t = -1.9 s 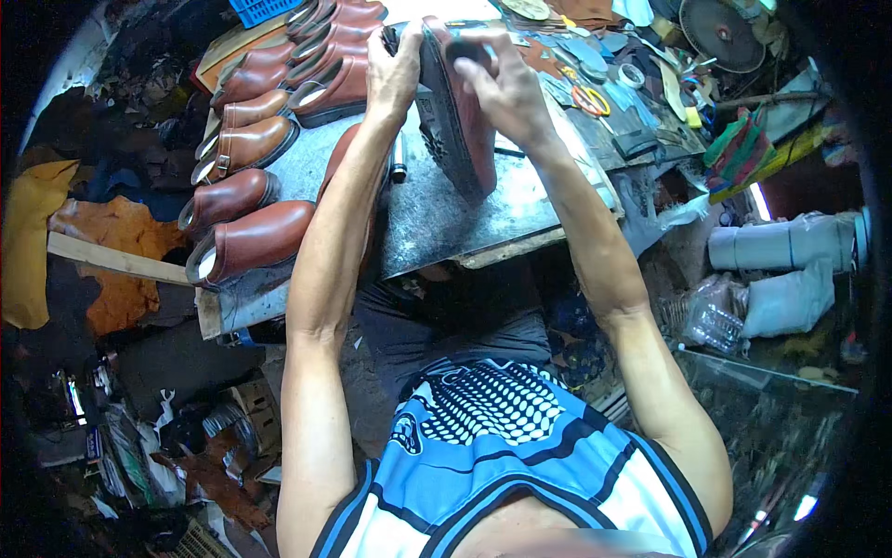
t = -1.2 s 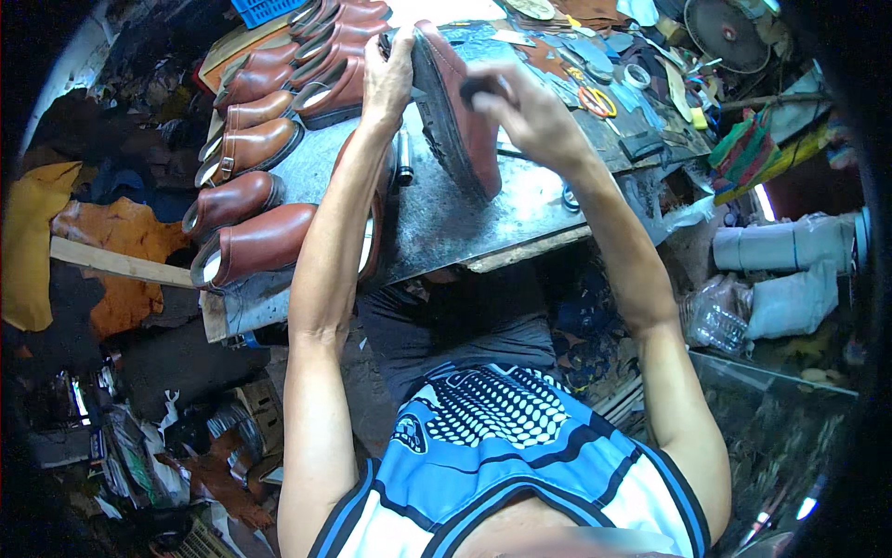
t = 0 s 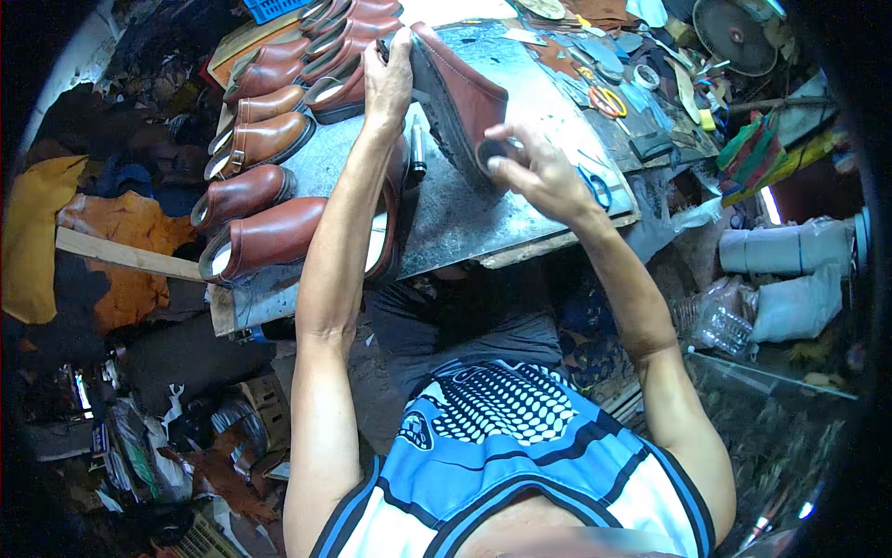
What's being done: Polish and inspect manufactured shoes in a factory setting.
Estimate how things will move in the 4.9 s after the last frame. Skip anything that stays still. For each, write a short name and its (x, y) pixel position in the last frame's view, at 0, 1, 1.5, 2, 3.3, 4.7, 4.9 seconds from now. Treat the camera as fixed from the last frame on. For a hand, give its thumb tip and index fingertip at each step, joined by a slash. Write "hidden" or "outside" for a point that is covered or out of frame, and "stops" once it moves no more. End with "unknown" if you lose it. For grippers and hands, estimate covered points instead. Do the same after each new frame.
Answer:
round black polishing sponge: (499, 155) (502, 161) (465, 82) (470, 86) (478, 28) (498, 145) (493, 67)
left hand: (402, 34)/(399, 41) (407, 30)/(402, 39) (413, 26)/(414, 37) (413, 24)/(418, 29) (424, 26)/(421, 34) (404, 28)/(389, 21) (421, 23)/(420, 24)
right hand: (490, 157)/(487, 132) (495, 166)/(505, 139) (469, 96)/(456, 74) (468, 102)/(459, 79) (469, 30)/(478, 16) (490, 145)/(489, 121) (484, 69)/(485, 51)

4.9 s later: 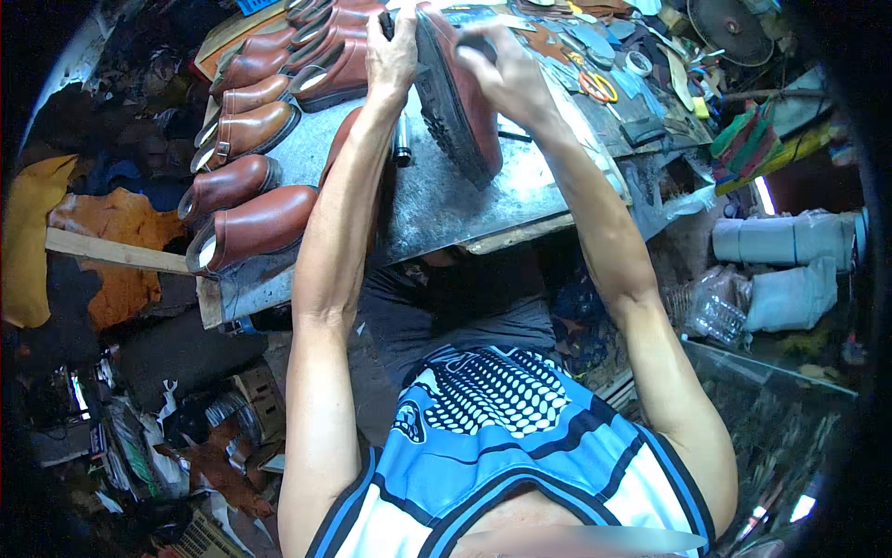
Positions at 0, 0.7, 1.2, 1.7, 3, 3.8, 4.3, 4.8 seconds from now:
round black polishing sponge: (475, 50) (452, 48) (487, 114) (481, 72) (502, 100) (505, 170) (503, 151) (476, 102)
left hand: (401, 8)/(401, 9) (385, 12)/(388, 12) (400, 33)/(386, 31) (427, 28)/(412, 19) (410, 27)/(398, 18) (405, 32)/(393, 26) (405, 27)/(398, 20) (403, 29)/(404, 25)
right hand: (466, 52)/(467, 34) (441, 54)/(440, 33) (470, 112)/(474, 87) (472, 72)/(470, 56) (488, 98)/(493, 86) (494, 164)/(495, 140) (490, 158)/(489, 127) (467, 107)/(471, 79)

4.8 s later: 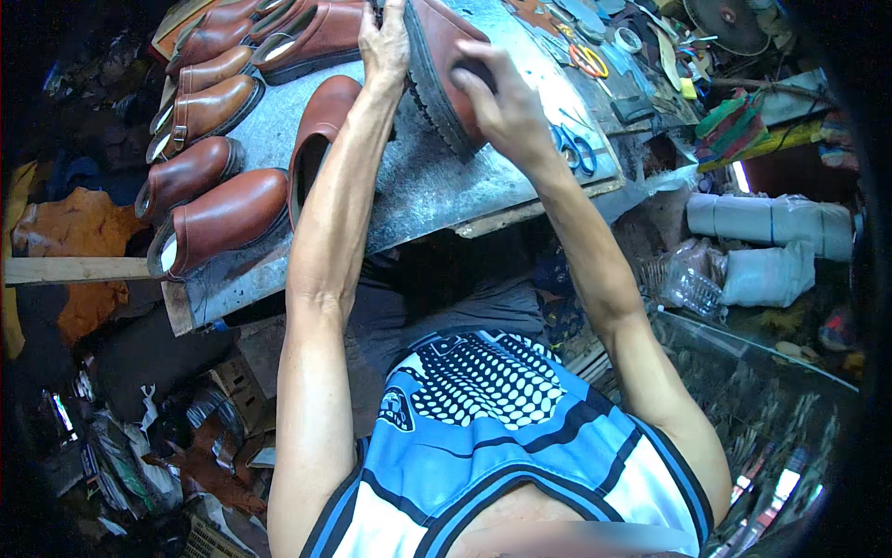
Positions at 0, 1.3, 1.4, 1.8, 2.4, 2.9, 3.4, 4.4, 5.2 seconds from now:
round black polishing sponge: (472, 74) (510, 114) (469, 69) (482, 94) (499, 145) (506, 149) (504, 149) (476, 106) (480, 107)
left hand: outside outside outside (375, 1)/outside outside outside outside outside outside
right hand: (462, 79)/(469, 49) (497, 117)/(504, 91) (453, 79)/(460, 52) (473, 105)/(480, 76) (484, 147)/(493, 120) (496, 152)/(501, 127) (496, 147)/(503, 123) (469, 112)/(472, 84) (481, 123)/(478, 90)

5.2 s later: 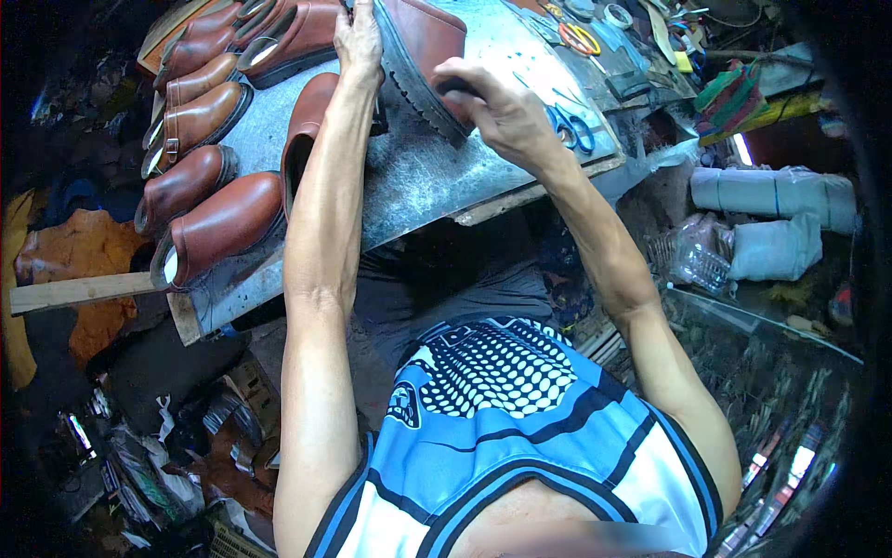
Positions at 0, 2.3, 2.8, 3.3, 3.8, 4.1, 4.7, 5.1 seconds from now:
reddish-brown leather clog with black sole: (418, 56) (407, 56) (432, 69) (441, 104) (444, 107) stops
round black polishing sponge: (456, 89) (499, 116) (534, 139) (499, 128) (481, 130) (499, 218) (504, 191) (507, 180)
left hand: outside outside outside/(403, 0) (400, 49)/(410, 58) (466, 202)/(428, 108) (462, 204)/(415, 112) stops
right hand: (459, 106)/(451, 73) (483, 113)/(489, 92) (515, 141)/(528, 118) (491, 131)/(501, 109) (477, 132)/(481, 98) (497, 214)/(502, 186) (486, 193)/(504, 159) (492, 186)/(506, 154)

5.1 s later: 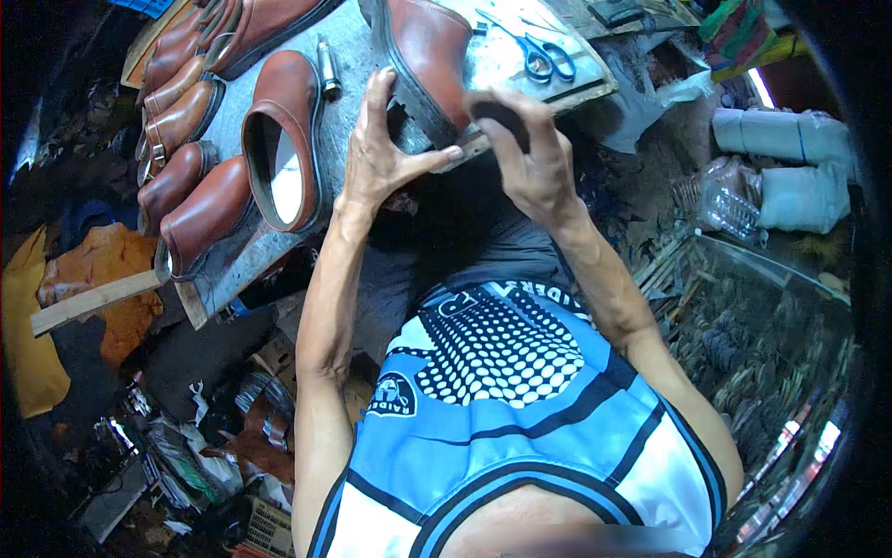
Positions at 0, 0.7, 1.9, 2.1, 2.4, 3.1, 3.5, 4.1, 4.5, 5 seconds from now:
reddish-brown leather clog with black sole: (425, 59) (437, 54) (435, 52) (428, 52) (434, 47) (426, 33) (366, 4) (403, 25) (407, 21) (412, 18)
round black polishing sponge: (498, 123) (509, 160) (497, 156) (485, 101) (505, 140) (494, 61) outside outside (470, 18) outside
left hand: (455, 159)/(390, 67) (464, 160)/(398, 65) (465, 152)/(398, 60) (462, 153)/(395, 64) (466, 147)/(397, 57) (440, 120)/(399, 49) (380, 39)/outside (366, 23)/outside (372, 12)/outside (371, 9)/outside
right hand: (483, 131)/(491, 94) (495, 159)/(507, 125) (493, 155)/(502, 123) (480, 123)/(492, 81) (498, 147)/(513, 111) (483, 61)/(488, 37) outside outside outside outside

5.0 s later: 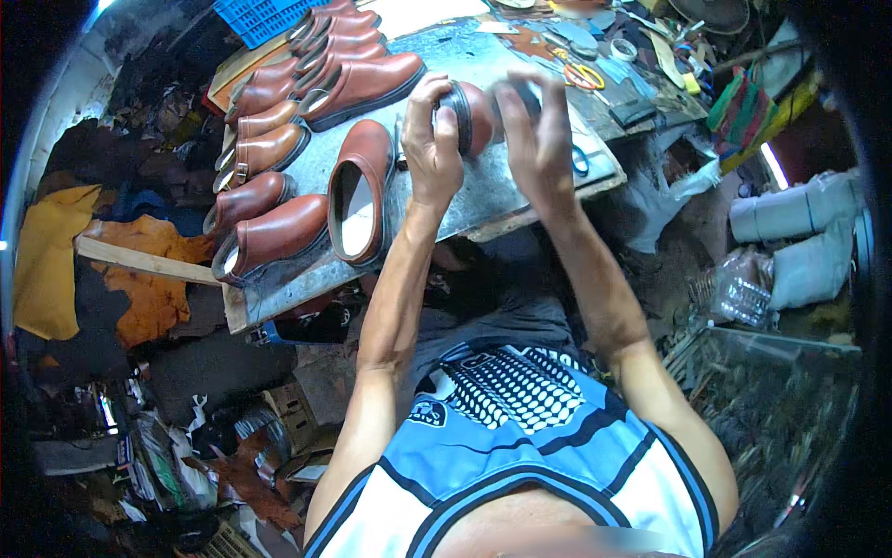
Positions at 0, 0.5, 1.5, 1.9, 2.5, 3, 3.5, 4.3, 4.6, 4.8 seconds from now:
reddish-brown leather clog with black sole: (468, 119) (459, 116) (467, 117) (454, 130) (476, 170) (477, 177) (474, 174) (480, 169) (478, 168) (485, 166)
round black polishing sponge: (519, 102) (517, 118) (482, 163) (483, 105) (511, 227) (494, 256) (499, 261) (500, 232) (510, 238) (513, 232)
left hand: (443, 108)/(444, 86) (432, 100)/(434, 79) (426, 110)/(429, 87) (427, 123)/(432, 96) (456, 189)/(433, 158) (444, 186)/(433, 152) (451, 183)/(432, 150) (458, 183)/(441, 152) stops
right hand: (488, 99)/(498, 84) (497, 113)/(509, 90) (464, 169)/(472, 143) (478, 115)/(494, 86) (502, 233)/(513, 202) (493, 257)/(497, 233) (499, 259)/(502, 231) (493, 237)/(501, 212) (502, 244)/(510, 210) (500, 242)/(508, 208)

